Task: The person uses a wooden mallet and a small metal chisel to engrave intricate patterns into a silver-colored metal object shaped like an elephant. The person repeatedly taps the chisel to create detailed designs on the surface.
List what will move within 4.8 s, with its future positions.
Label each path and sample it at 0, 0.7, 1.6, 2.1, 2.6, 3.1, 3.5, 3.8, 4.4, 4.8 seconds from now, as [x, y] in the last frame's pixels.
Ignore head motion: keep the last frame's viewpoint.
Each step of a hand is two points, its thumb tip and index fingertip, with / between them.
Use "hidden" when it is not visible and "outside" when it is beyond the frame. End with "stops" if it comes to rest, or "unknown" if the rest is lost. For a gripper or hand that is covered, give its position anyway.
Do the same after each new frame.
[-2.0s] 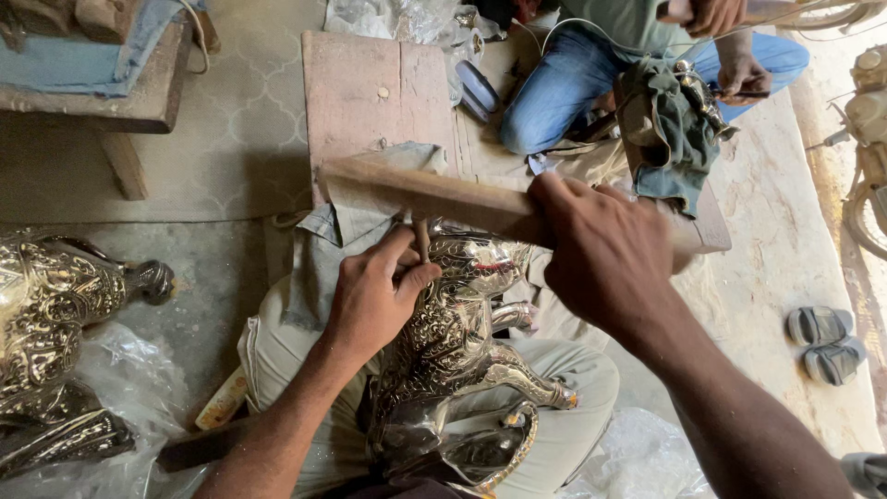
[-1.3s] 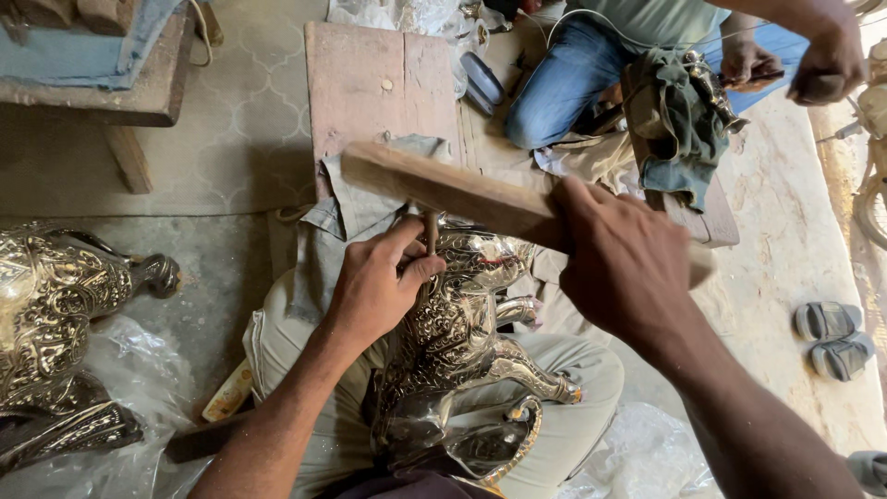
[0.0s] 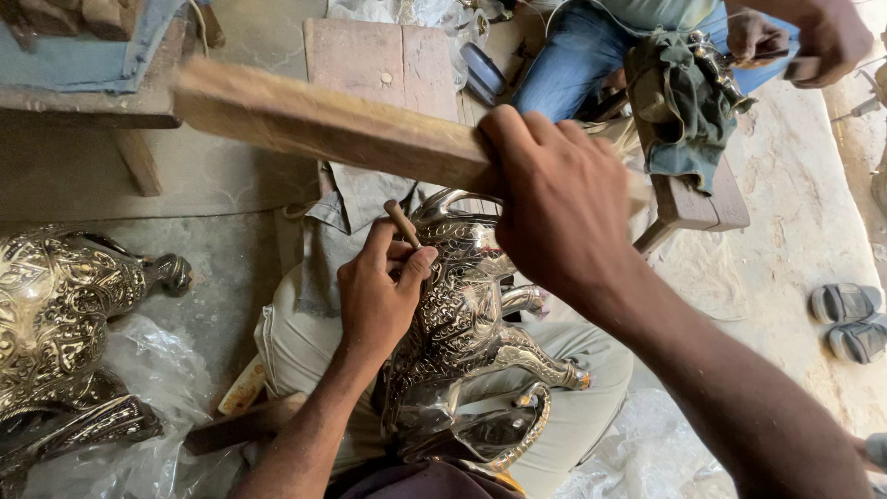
wooden mallet stick: [423, 147] [404, 160] [470, 184] [399, 164] [402, 149] [396, 158] [448, 180] [512, 225] [622, 393] [620, 384]
small metal chisel: [409, 231] [395, 237] [398, 241] [398, 240] [402, 240] [403, 238] [410, 239] [413, 250] [297, 353] [345, 348]
left hand: [431, 249]/[411, 235] [427, 248]/[398, 247] [429, 248]/[402, 245] [422, 247]/[404, 250] [433, 252]/[405, 249] [432, 251]/[407, 249] [437, 254]/[411, 246] [432, 262]/[413, 250] [325, 361]/[305, 343] [366, 361]/[355, 342]
right hand: [510, 163]/[498, 142] [493, 161]/[474, 129] [496, 181]/[484, 151] [490, 166]/[478, 147] [507, 163]/[498, 143] [503, 180]/[497, 158] [534, 190]/[519, 171] [576, 242]/[564, 217] [583, 410]/[592, 404] [576, 403]/[589, 398]

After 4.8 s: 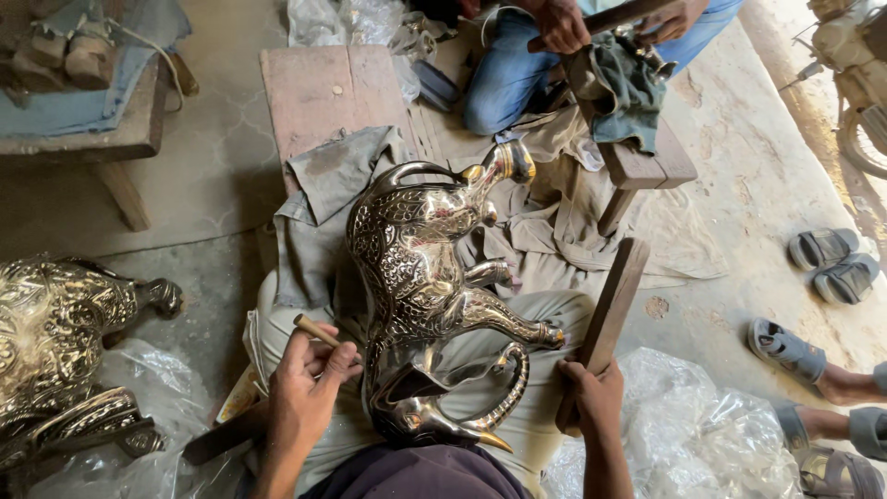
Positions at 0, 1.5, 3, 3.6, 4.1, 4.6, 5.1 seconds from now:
wooden mallet stick: [603, 335] [536, 295] [530, 285] [548, 299] [525, 280] [518, 240] [524, 282]
small metal chisel: [328, 340] [401, 306] [412, 316] [397, 323] [395, 323] [399, 323] [402, 333]
left hand: [349, 346]/[337, 334] [419, 326]/[409, 299] [414, 329]/[411, 302] [405, 323]/[400, 306] [411, 331]/[395, 315] [414, 328]/[398, 311] [413, 331]/[403, 315]
right hand: [566, 363]/[578, 356] [554, 303]/[543, 280] [546, 310]/[537, 271] [569, 307]/[547, 280] [549, 292]/[529, 261] [514, 280]/[517, 261] [538, 282]/[517, 267]

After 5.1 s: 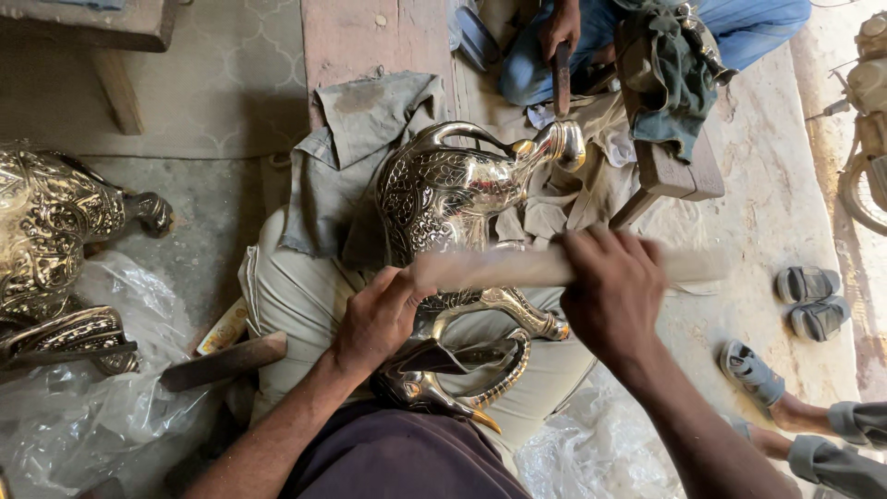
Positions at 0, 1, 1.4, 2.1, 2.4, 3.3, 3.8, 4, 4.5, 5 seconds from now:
wooden mallet stick: [565, 268] [585, 278] [496, 217] [480, 263] [467, 260] [461, 247] [450, 245] [452, 245] [465, 255] [485, 271]
small metal chisel: [420, 288] [414, 277] [414, 274] hidden hidden [400, 266] [404, 269] hidden hidden hidden
left hand: [431, 289]/[427, 270] [428, 283]/[419, 266] [427, 282]/[417, 263] [422, 283]/[419, 265] [404, 265]/[398, 257] [418, 278]/[413, 265] [418, 279]/[415, 257] [417, 279]/[417, 260] [418, 283]/[418, 255] [416, 280]/[422, 250]
right hand: [579, 270]/[564, 250] [583, 272]/[583, 258] [511, 306]/[542, 233] [541, 270]/[530, 255] [511, 292]/[533, 250] [536, 267]/[525, 247] [522, 283]/[522, 252] [521, 287]/[524, 257] [536, 290]/[533, 260] [548, 292]/[542, 278]

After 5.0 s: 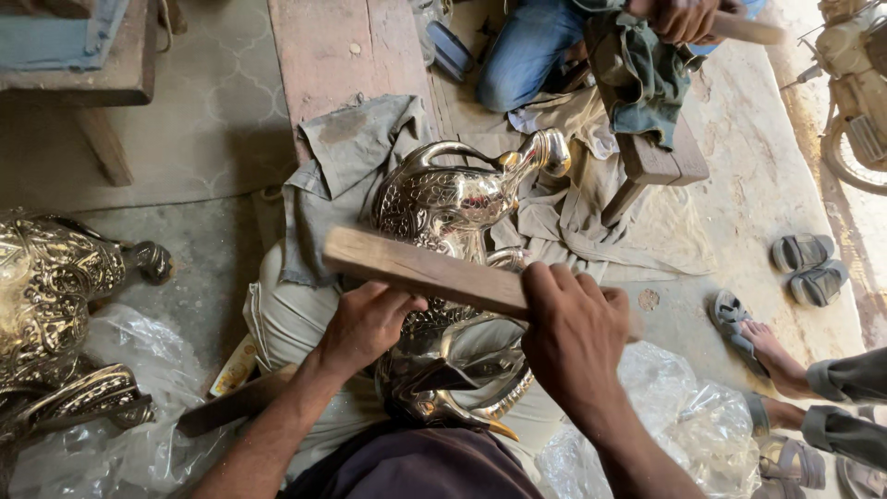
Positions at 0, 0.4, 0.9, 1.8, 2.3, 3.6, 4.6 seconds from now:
wooden mallet stick: [482, 287] [506, 267] [471, 261] [542, 275] [508, 293] [504, 291] [488, 281]
small metal chisel: hidden [387, 279] [416, 280] [430, 264] [422, 266] hidden hidden
left hand: [417, 301]/[419, 272] [403, 285]/[397, 271] [420, 291]/[423, 272] [430, 280]/[434, 251] [427, 279]/[429, 265] [421, 280]/[435, 258] [424, 292]/[419, 275]
right hand: [545, 301]/[538, 289] [520, 311]/[538, 288] [507, 325]/[543, 307] [532, 345]/[580, 299] [532, 343]/[555, 307] [553, 311]/[544, 289] [529, 277]/[525, 261]

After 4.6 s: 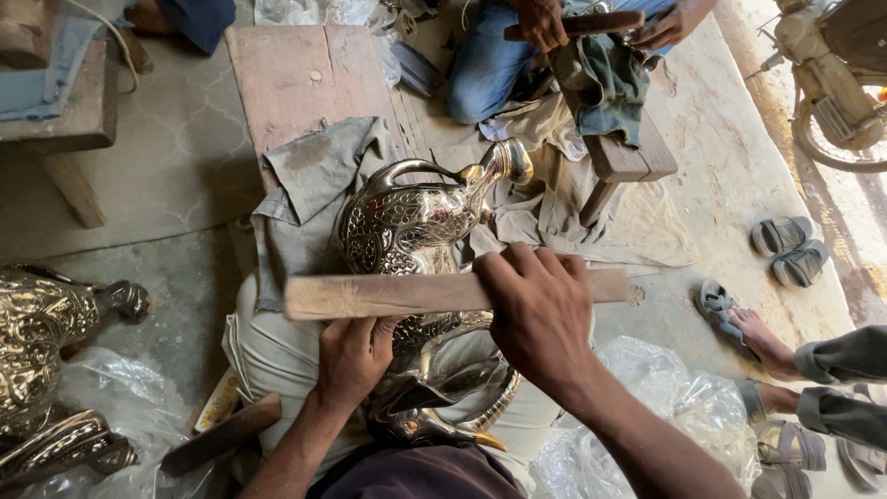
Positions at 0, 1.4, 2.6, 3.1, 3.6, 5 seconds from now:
wooden mallet stick: [457, 292] [436, 265] [549, 309] [557, 308] [537, 259] [508, 294]
small metal chisel: hidden [381, 307] [338, 355] [324, 315] [369, 301] hidden
engraved silver metal elephant: [413, 313] [413, 313] [413, 302] [404, 292] [411, 299] [411, 299]
left hand: [400, 310]/[393, 293] [395, 315]/[392, 290] [354, 356]/[350, 342] [342, 320]/[334, 297] [391, 307]/[373, 284] [384, 320]/[378, 300]
right hand: [498, 284]/[490, 269] [474, 302]/[472, 271] [536, 339]/[554, 325] [531, 332]/[544, 326] [527, 343]/[548, 293] [576, 296]/[557, 261]

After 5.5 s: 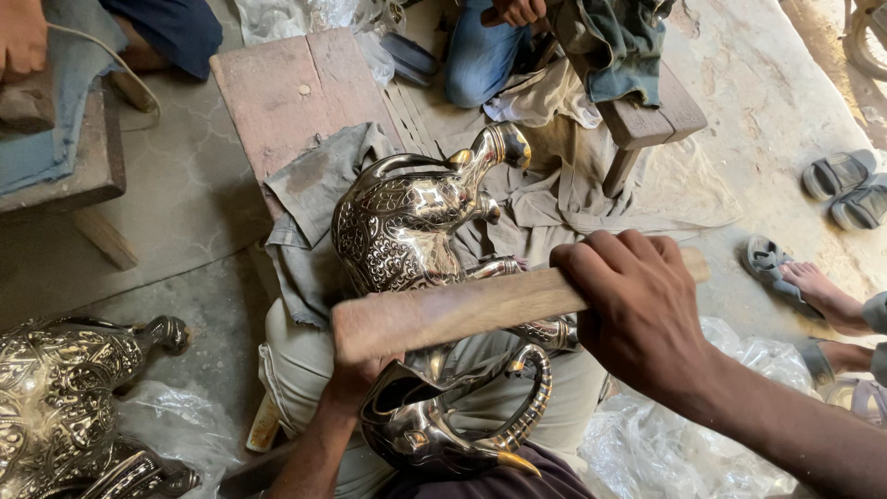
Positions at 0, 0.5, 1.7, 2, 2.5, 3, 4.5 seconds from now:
wooden mallet stick: [520, 298] [559, 246] [454, 248] [485, 266] [486, 272] [445, 289] [438, 239]
small metal chisel: hidden [368, 294] [389, 299] [391, 306] hidden hidden [388, 292]
left hand: [408, 317]/[400, 306] [389, 292]/[387, 293] [409, 307]/[403, 290] [408, 305]/[405, 297] [409, 313]/[406, 300] [404, 319]/[400, 300] [405, 305]/[401, 294]
right hand: [588, 284]/[560, 258] [571, 246]/[563, 228] [529, 260]/[520, 235] [527, 245]/[518, 242] [535, 265]/[517, 252] [514, 279]/[500, 256] [513, 250]/[502, 221]

